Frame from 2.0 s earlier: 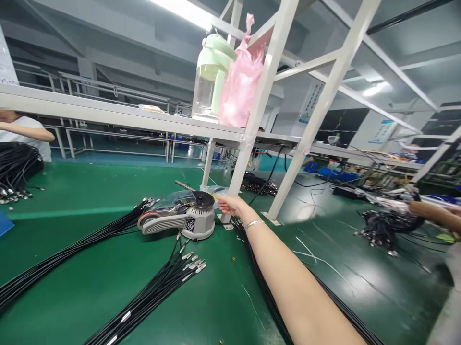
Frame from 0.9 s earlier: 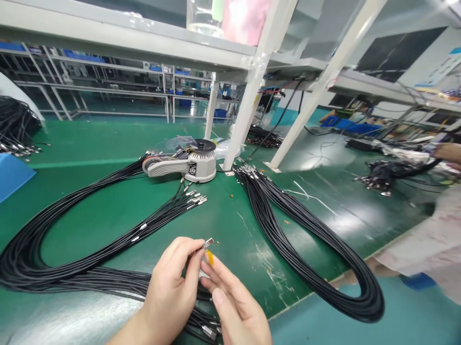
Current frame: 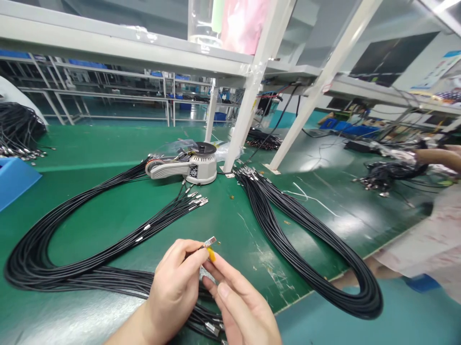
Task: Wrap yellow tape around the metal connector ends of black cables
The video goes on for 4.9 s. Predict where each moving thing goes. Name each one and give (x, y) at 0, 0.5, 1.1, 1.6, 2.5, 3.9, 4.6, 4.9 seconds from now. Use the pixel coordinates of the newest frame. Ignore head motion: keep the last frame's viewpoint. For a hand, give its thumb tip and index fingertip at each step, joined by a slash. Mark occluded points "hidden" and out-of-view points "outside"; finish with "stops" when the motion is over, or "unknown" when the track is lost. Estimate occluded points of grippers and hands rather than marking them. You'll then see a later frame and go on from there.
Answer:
small piece of yellow tape: (211, 254) (211, 253) (209, 250) (210, 243) (211, 250) (212, 273) (215, 274) (221, 268)
black cable with metal connector: (205, 245) (206, 243) (206, 241) (209, 242) (209, 250) (211, 273) (214, 274) (219, 269)
left hand: (194, 256)/(215, 253) (196, 254)/(214, 248) (198, 252)/(209, 241) (202, 250)/(209, 242) (203, 252)/(209, 258) (213, 269)/(203, 287) (217, 277)/(209, 291) (214, 270)/(222, 274)
right hand: (223, 280)/(213, 254) (222, 278)/(213, 252) (221, 272)/(211, 251) (235, 265)/(223, 250) (214, 255)/(211, 262) (211, 260)/(210, 263) (219, 276)/(215, 269) (231, 265)/(230, 276)

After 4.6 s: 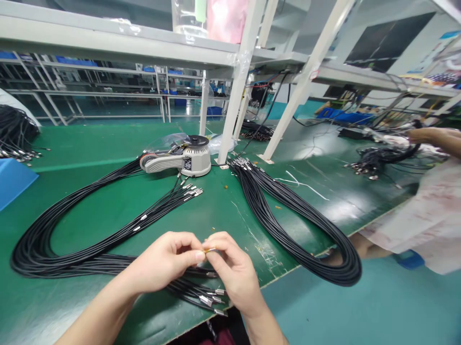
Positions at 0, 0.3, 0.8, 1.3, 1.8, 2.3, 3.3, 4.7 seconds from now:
small piece of yellow tape: (205, 251) (212, 247) (215, 250) (215, 248) (212, 253) (212, 262) hidden hidden
black cable with metal connector: (205, 251) (210, 248) (215, 250) (216, 248) (211, 253) (206, 262) (216, 269) (207, 273)
left hand: (207, 253)/(200, 266) (205, 249)/(213, 252) (211, 252)/(218, 250) (211, 250)/(217, 251) (210, 253)/(218, 237) (204, 265)/(210, 266) (212, 265)/(212, 277) (125, 231)/(129, 236)
right hand: (209, 253)/(205, 247) (220, 243)/(220, 253) (219, 246)/(223, 261) (221, 246)/(219, 245) (221, 252)/(219, 252) (216, 258)/(217, 265) (221, 269)/(221, 274) (185, 228)/(184, 236)

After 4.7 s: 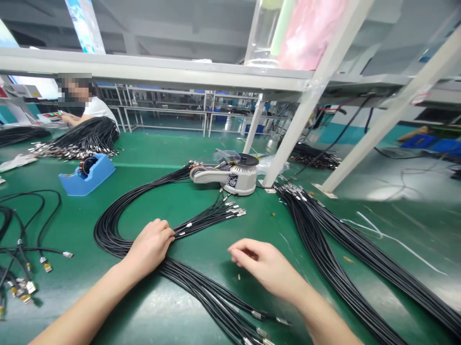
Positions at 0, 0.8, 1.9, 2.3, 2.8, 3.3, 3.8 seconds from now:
black cable with metal connector: hidden (228, 227) (194, 242) (235, 233) (239, 233) (229, 233) (209, 225)
left hand: (173, 234)/(175, 240) (174, 234)/(175, 242) (177, 242)/(180, 235) (181, 246)/(182, 237) (223, 239)/(226, 220) (141, 253)/(146, 236) (111, 257)/(118, 236)
right hand: (234, 251)/(231, 259) (191, 238)/(189, 237) (194, 223)/(194, 223) (260, 218)/(255, 216) (260, 232)/(255, 234) (245, 227)/(245, 233) (220, 223)/(218, 227)

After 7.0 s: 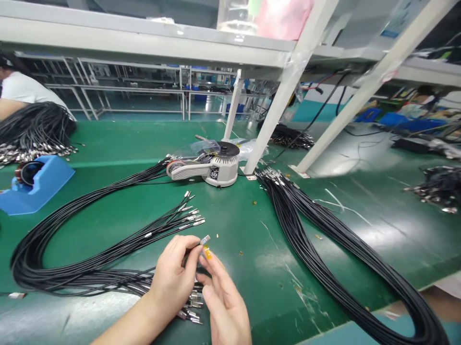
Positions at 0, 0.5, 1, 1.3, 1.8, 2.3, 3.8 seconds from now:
small piece of yellow tape: (208, 254) (204, 251) (204, 251) (205, 250) (203, 247) (203, 243) (202, 247)
left hand: (197, 247)/(201, 246) (194, 250)/(204, 256) (193, 251)/(205, 251) (194, 250)/(205, 248) (195, 246)/(203, 241) (195, 249)/(203, 243) (202, 247)/(198, 257)
right hand: (206, 284)/(208, 258) (206, 279)/(205, 256) (207, 275)/(204, 254) (207, 276)/(204, 253) (205, 273)/(202, 252) (212, 247)/(207, 251) (205, 250)/(203, 259)

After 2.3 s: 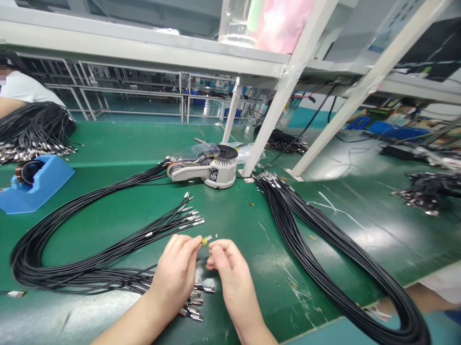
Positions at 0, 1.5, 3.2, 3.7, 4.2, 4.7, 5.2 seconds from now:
small piece of yellow tape: (204, 241) (203, 244) hidden hidden hidden (214, 282) (210, 287)
black cable with metal connector: (202, 241) (202, 245) hidden hidden (215, 277) (199, 279) (208, 284)
left hand: (197, 247)/(204, 240) (203, 244)/(199, 254) unknown

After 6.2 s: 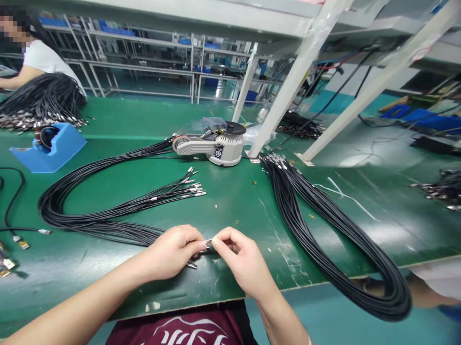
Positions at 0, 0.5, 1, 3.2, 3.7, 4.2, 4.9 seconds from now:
small piece of yellow tape: hidden hidden hidden hidden (201, 196) (197, 201) (201, 207)
black cable with metal connector: (207, 242) (211, 258) (201, 275) hidden hidden hidden hidden
black cable with metal connector: hidden hidden hidden hidden (191, 187) (192, 192) (195, 198)
left hand: (206, 242)/(203, 256) (213, 257)/(209, 269) (185, 202)/(187, 205) unknown
right hand: (213, 239)/(213, 248) (213, 255)/(215, 266) (216, 205)/(212, 206) (254, 112)/(252, 115) (203, 207)/(199, 199) (214, 201)/(211, 199) (201, 205)/(201, 209)

